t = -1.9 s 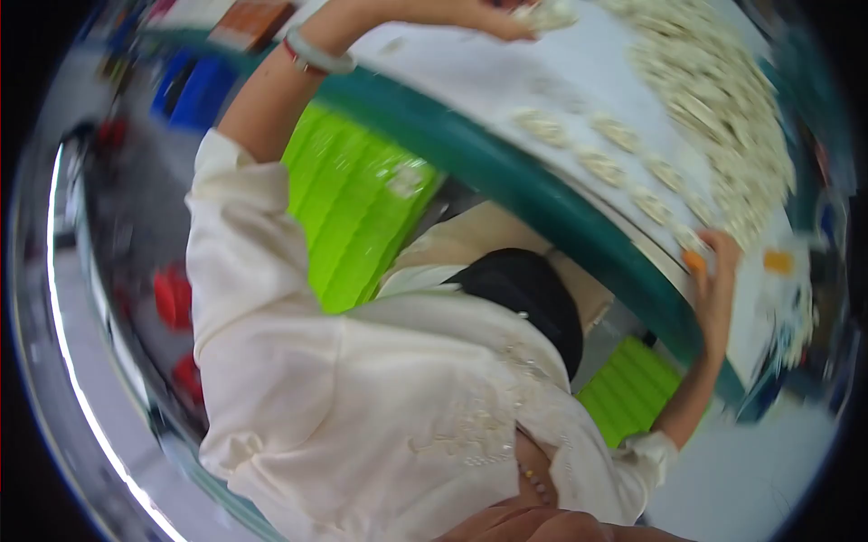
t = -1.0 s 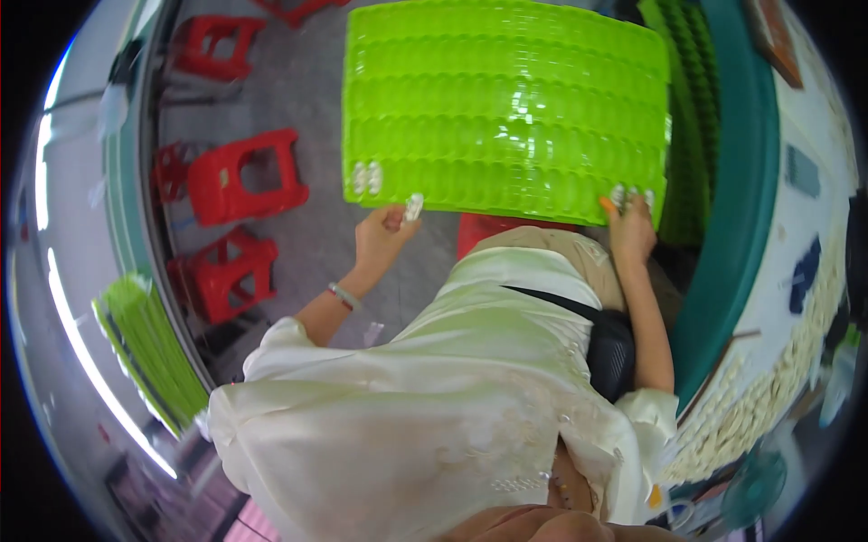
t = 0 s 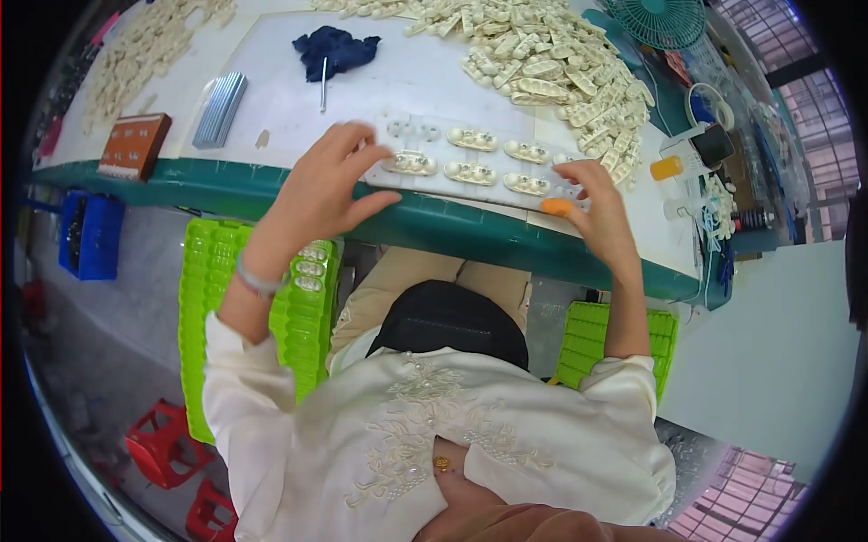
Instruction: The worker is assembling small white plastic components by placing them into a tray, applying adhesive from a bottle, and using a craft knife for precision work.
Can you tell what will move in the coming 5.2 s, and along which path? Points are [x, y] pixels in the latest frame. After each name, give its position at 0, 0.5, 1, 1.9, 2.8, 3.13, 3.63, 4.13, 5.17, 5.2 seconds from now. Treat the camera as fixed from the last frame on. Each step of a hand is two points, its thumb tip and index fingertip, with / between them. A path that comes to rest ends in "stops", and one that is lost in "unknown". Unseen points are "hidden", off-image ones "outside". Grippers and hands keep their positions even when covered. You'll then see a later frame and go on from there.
white oval plastic component: [410, 164] [405, 138] [286, 392] hidden hidden hidden [295, 443] hidden hidden hidden
white oval plastic component: [528, 184] [540, 168] [310, 295] hidden [304, 302] stops
white oval plastic component: [568, 164] hidden hidden hidden [607, 169] [445, 287] [302, 315] stops
white oval plastic component: [471, 173] [471, 173] [471, 173] [471, 173] [473, 172] [485, 109] [267, 401] [309, 428] hidden hidden
left hand: [389, 197]/[386, 159] [394, 150]/[397, 123] [297, 398]/[285, 397] [285, 408]/[265, 407] [448, 180]/[453, 159] [455, 146]/[456, 106] [278, 408]/[273, 406] [319, 425]/[303, 431] [466, 151]/[466, 126] [471, 150]/[471, 122]
right hand: [558, 203]/[563, 173] [554, 188]/[550, 163] [321, 307]/[317, 284] [469, 258]/[466, 243] [618, 161]/[620, 140] [474, 289]/[461, 258] [314, 318]/[306, 299] [327, 308]/[324, 296] [551, 161]/[539, 144] [553, 161]/[542, 144]

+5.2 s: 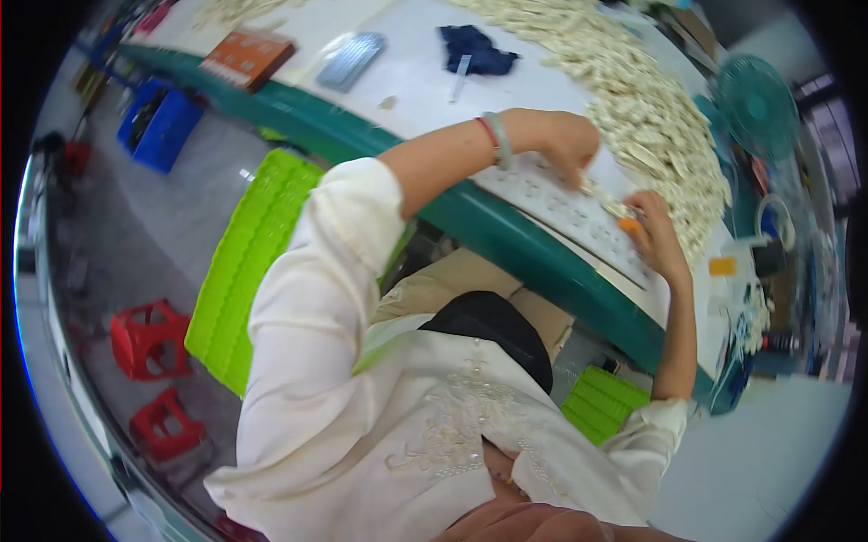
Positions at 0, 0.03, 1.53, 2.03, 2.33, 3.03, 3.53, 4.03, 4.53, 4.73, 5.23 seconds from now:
white oval plastic component: [616, 207] [617, 208] [344, 300] stops
heap of white plastic components: [644, 115] [644, 115] [644, 115] [644, 115] [635, 88] [573, 72] [575, 75] [617, 115] [631, 99] [618, 88] [627, 96]
left hand: [566, 188]/[572, 165] [572, 188]/[578, 164] [313, 380]/[279, 378] [539, 147]/[555, 111] [579, 155]/[591, 111] outside [504, 19]/outside [603, 58]/[589, 20] [614, 108]/[635, 55] [481, 43]/outside [550, 95]/[562, 74]
right hand: [632, 224]/[628, 205] [635, 225]/[630, 206] [421, 291]/[413, 281] [638, 199]/[655, 171] [614, 161]/[628, 125] [565, 11]/outside outside [596, 31]/[595, 35] [672, 125]/[680, 115] [672, 125]/[676, 111] [668, 136]/[680, 106]

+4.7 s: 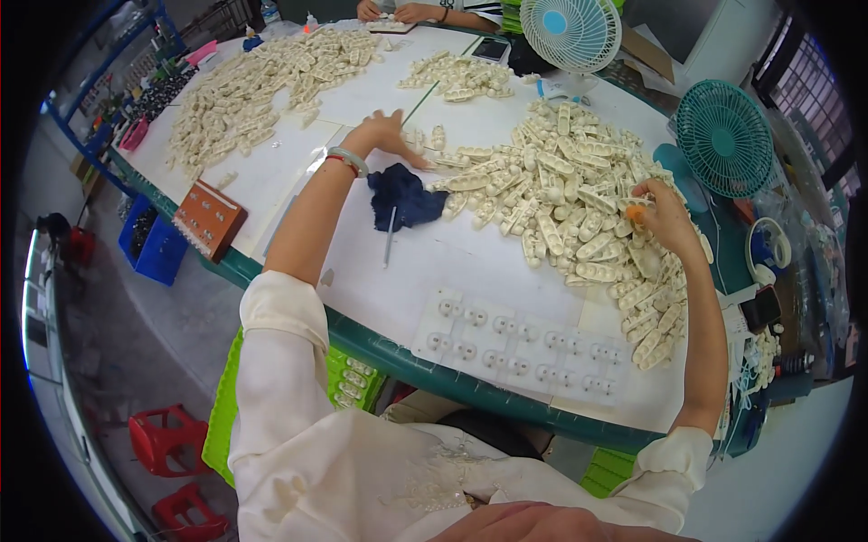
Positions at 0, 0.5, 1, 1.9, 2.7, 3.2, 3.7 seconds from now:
heap of white plastic components: [570, 190] [579, 197] [606, 214] [591, 210] [585, 224] [592, 238] [592, 238]
left hand: [423, 173]/[393, 114] [497, 218]/[510, 187] [524, 274]/[536, 199] [566, 126]/[556, 122] [586, 175]/[573, 127] [475, 306]/[481, 287] [449, 321]/[453, 300]
right hand: [634, 215]/[638, 195] [629, 231]/[639, 192] [619, 258]/[629, 231] [662, 286]/[645, 268] [618, 299]/[617, 264] [512, 327]/[515, 294] [522, 327]/[514, 291]

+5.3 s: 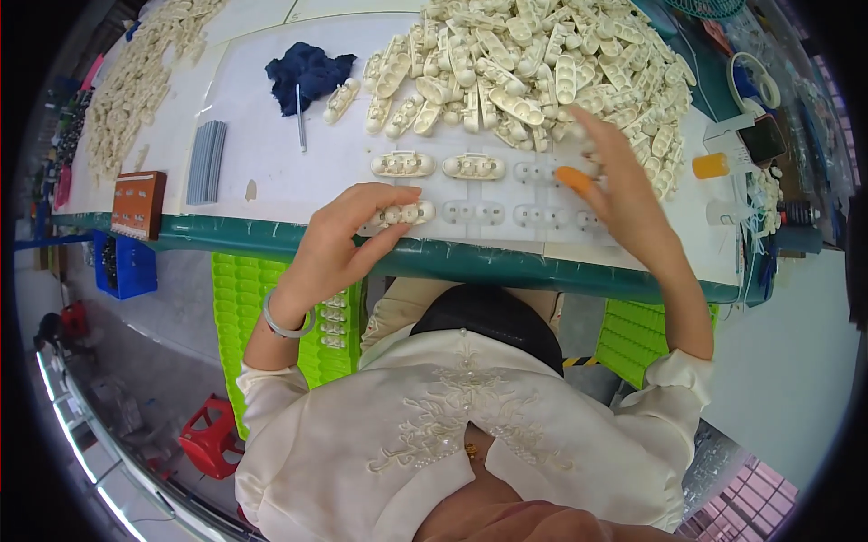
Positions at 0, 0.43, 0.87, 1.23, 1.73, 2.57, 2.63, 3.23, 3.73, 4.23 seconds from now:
white oval plastic component: hidden [580, 127] [616, 178] [599, 185] stops
white oval plastic component: hidden hidden hidden [585, 113] [589, 118] [597, 223] stops
white oval plastic component: [342, 99] [342, 99] [342, 99] [342, 99] [342, 99] [342, 99] [342, 99] [360, 95] [426, 167] hidden
left hand: [399, 228]/[413, 195] [404, 226]/[415, 200] [519, 214]/[533, 187] [512, 211]/[510, 192] [509, 217]/[510, 193] [508, 208]/[522, 186] [504, 201]/[517, 174] [357, 112]/[350, 86] [402, 185]/[404, 147] [519, 203]/[529, 175]
right hand: [570, 174]/[577, 113] [558, 149]/[555, 115] [620, 190]/[616, 157] [614, 197]/[601, 160] [615, 142]/[616, 119] [597, 225]/[592, 189] [570, 204]/[565, 165] [440, 129]/[406, 116] [431, 134]/[411, 118] [502, 57]/[507, 33]

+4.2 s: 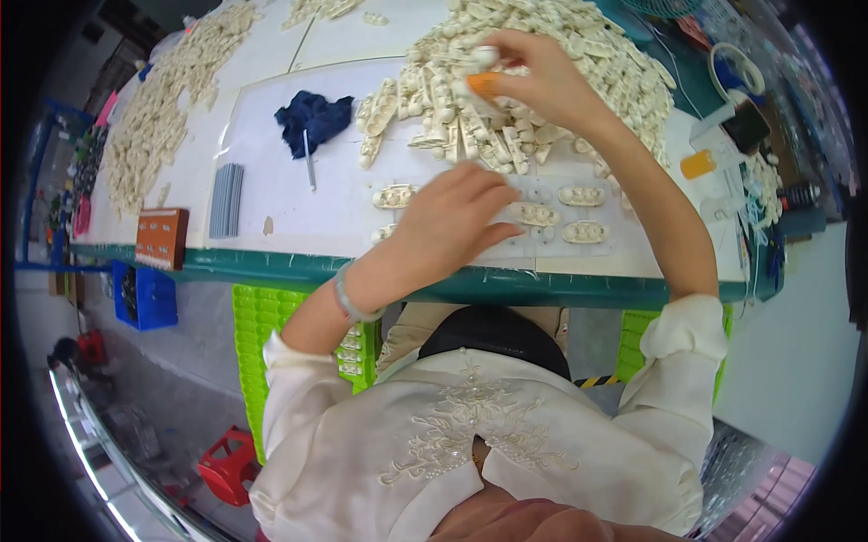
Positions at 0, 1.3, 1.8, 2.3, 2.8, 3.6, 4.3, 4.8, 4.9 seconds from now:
white oval plastic component: [534, 213] [555, 208] [527, 185] [524, 197] stops
white oval plastic component: [484, 58] [603, 218] [529, 234] stops
clear glue bottle with green nozzle: [719, 209] [719, 209] [719, 209] [719, 209] [719, 209] [720, 212] [718, 213] [735, 230] [743, 239]
left hand: [504, 224]/[511, 197] [530, 207]/[551, 188] [501, 200]/[520, 178] [510, 219]/[516, 194] [577, 250]/[590, 223] [576, 207]/[582, 172] [648, 195]/[650, 166] [570, 139]/[567, 109] [466, 130]/[460, 104]
right hand: [474, 91]/[478, 68] [607, 238]/[602, 207] [575, 240]/[571, 215] [680, 246]/[684, 235] [704, 222]/[733, 220] [706, 228]/[727, 218] [691, 215]/[723, 211] [736, 229]/[736, 216] [750, 242]/[739, 221]

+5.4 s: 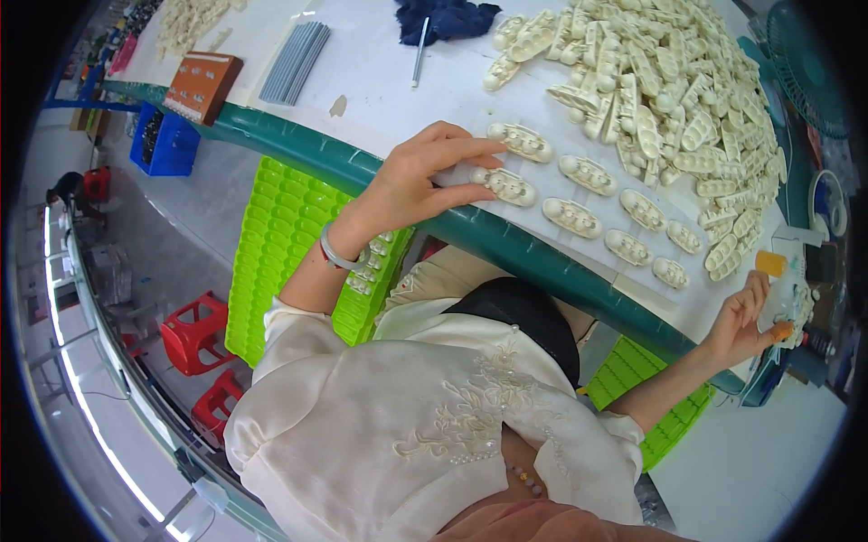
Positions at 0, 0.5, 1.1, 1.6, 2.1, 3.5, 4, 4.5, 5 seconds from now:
clear glue bottle with green nozzle: [783, 309] [706, 223] [561, 106] [560, 117] [574, 132] [595, 144] [548, 121] [592, 137] [663, 208]
left hand: [484, 200]/[502, 153] [506, 20]/outside [503, 18]/[503, 5] [498, 23]/[493, 13] [498, 35]/[494, 28] [500, 32]/[496, 19] [502, 32]/[497, 21] [504, 31]/[501, 20] [500, 21]/[499, 13]
right hand: [787, 331]/[775, 285] [729, 249]/[730, 220] [615, 187]/[649, 176] [597, 190]/[647, 173] [605, 202]/[647, 179] [629, 208]/[665, 206] [605, 190]/[643, 185] [673, 239]/[683, 206] [655, 248]/[696, 242]

